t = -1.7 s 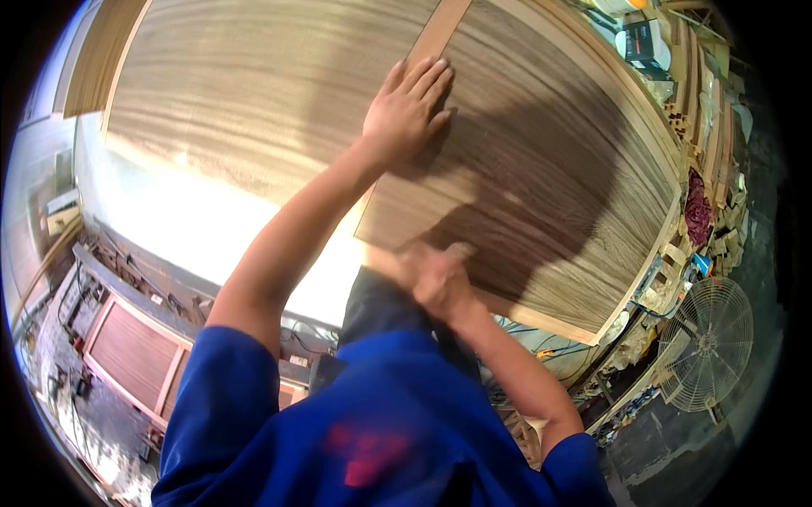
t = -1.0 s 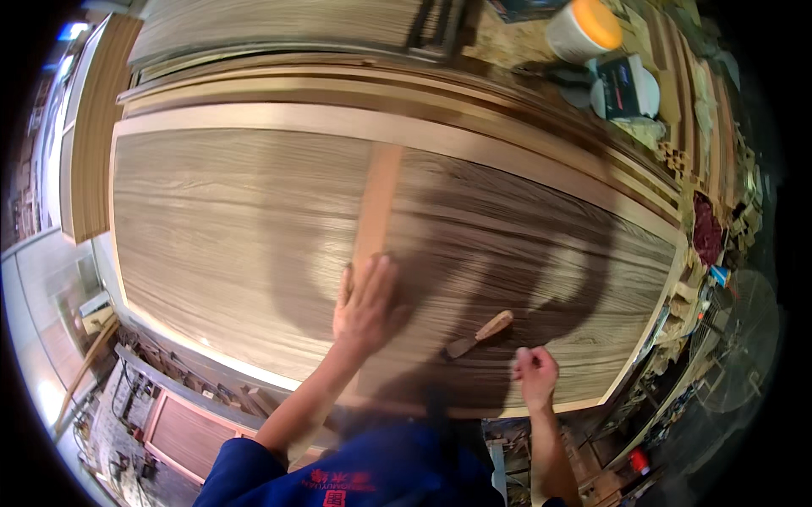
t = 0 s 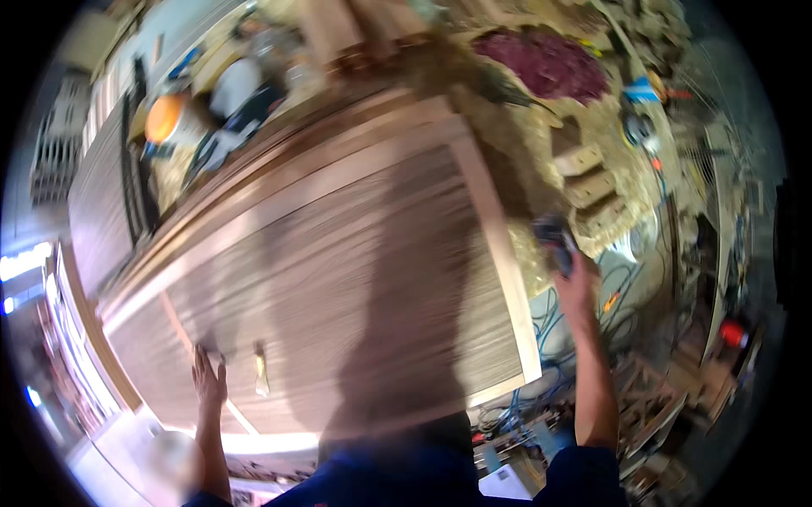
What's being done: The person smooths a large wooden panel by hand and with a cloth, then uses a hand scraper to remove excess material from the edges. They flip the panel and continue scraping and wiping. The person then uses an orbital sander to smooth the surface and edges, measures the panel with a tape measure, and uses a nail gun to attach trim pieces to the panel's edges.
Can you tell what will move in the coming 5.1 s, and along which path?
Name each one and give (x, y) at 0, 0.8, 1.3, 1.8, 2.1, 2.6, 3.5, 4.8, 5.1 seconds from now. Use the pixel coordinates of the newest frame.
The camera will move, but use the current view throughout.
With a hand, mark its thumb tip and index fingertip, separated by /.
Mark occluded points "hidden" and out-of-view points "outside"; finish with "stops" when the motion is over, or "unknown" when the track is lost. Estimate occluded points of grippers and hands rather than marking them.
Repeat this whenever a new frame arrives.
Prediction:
wooden-handled scraper: (260, 370) (260, 370) (260, 370) hidden hidden hidden (372, 397) (418, 310) (424, 310)
gray and red nail gun: (554, 241) (147, 308) (148, 305) (143, 314) (145, 316) (177, 362) (540, 466) (455, 150) (446, 154)
left hand: (222, 366)/(201, 346) (252, 365)/(225, 342) (253, 367)/(227, 345) unknown
right hand: (559, 271)/(570, 253) (189, 313)/(192, 296) (191, 314)/(192, 298) (185, 323)/(187, 308) (188, 326)/(188, 313) (234, 381)/(233, 368) (521, 469)/(526, 462) (484, 206)/(482, 184) (485, 209)/(484, 187)

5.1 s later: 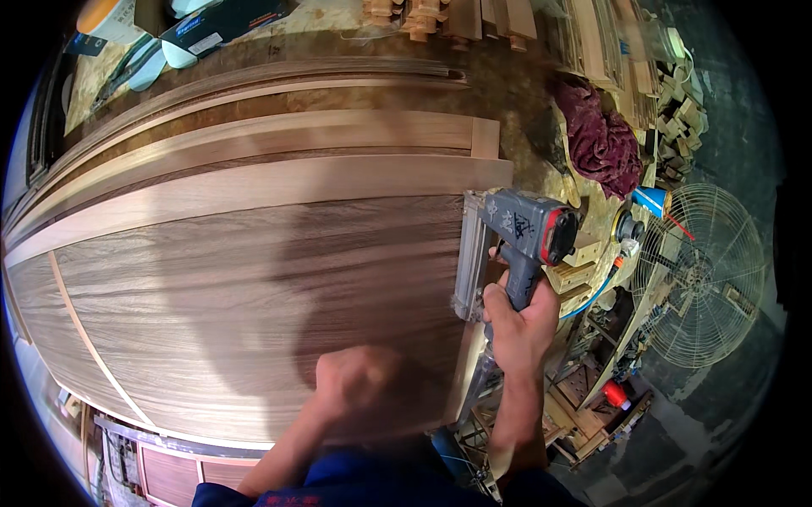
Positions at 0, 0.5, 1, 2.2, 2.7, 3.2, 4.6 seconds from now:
wooden-handled scraper: (376, 371) (379, 376) (379, 375) (361, 336) stops
gray and red nail gun: (513, 246) (528, 256) (527, 270) (540, 365) (588, 353) (561, 340) (502, 342)
left hand: (383, 369)/(384, 369) (385, 368)/(383, 373) (386, 371)/(383, 372) (516, 419)/(509, 396) (561, 412)/(556, 382) (525, 355)/(525, 365) (473, 393)/(478, 392)
right hand: (489, 287)/(495, 257) (502, 299)/(511, 267) (501, 308)/(510, 276) (536, 402)/(518, 375) (590, 384)/(574, 361) (584, 373)/(568, 361) (610, 364)/(621, 363)

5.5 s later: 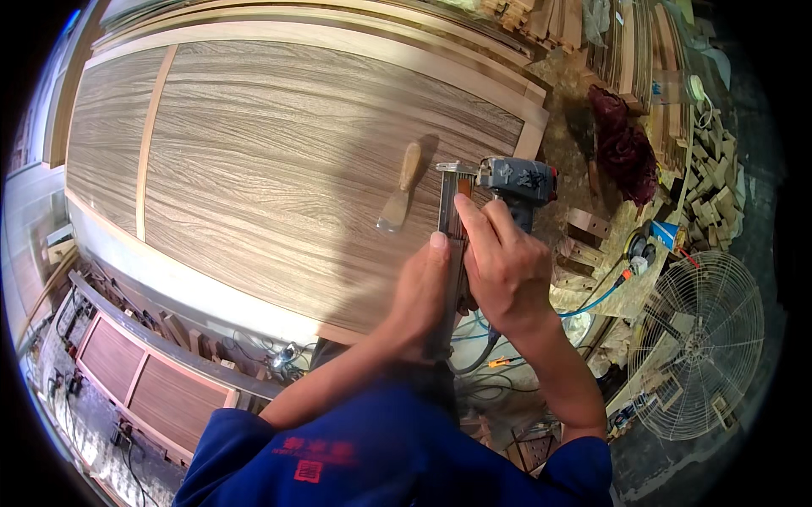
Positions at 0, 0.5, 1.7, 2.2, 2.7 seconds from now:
gray and red nail gun: (495, 203) (523, 229) (557, 166) (558, 167) (562, 179)
copper-colored strip of nails: (464, 194) (477, 215) hidden hidden hidden
left hand: (435, 231)/(470, 260) (463, 231)/(481, 253) (411, 202)/(393, 177) (418, 204)/(402, 171) (408, 206)/(401, 176)
right hand: (478, 240)/(464, 201) (529, 262)/(522, 242) (546, 191)/(553, 188) (548, 191)/(554, 185) (547, 200)/(554, 195)

